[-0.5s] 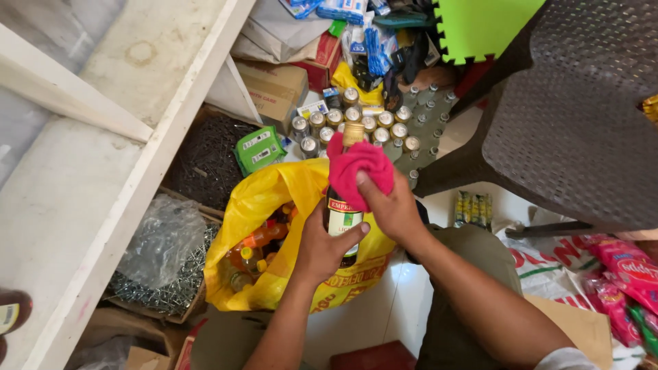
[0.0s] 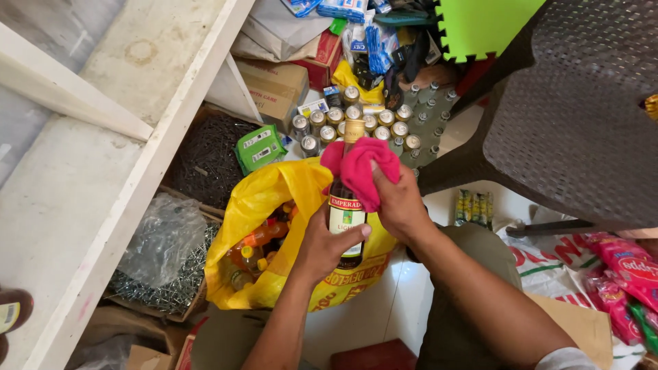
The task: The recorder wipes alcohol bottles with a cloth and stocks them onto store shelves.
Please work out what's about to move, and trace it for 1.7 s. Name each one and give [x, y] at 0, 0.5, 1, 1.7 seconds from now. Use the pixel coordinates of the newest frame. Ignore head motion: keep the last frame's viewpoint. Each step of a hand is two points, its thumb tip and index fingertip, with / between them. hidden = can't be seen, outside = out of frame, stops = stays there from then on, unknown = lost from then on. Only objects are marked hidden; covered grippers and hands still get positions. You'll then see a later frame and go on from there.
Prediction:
Emperador brandy bottle with gold cap: [347, 203] [336, 190] [301, 180] [274, 169]
pink cloth: [364, 169] [354, 172] [333, 182] [322, 196]
left hand: [370, 234]/[355, 214] [360, 218]/[335, 198] [303, 187]/[312, 191] [281, 184]/[296, 192]
right hand: [370, 158]/[366, 179] [346, 182]/[347, 171] [330, 204]/[328, 196] [321, 212]/[317, 213]

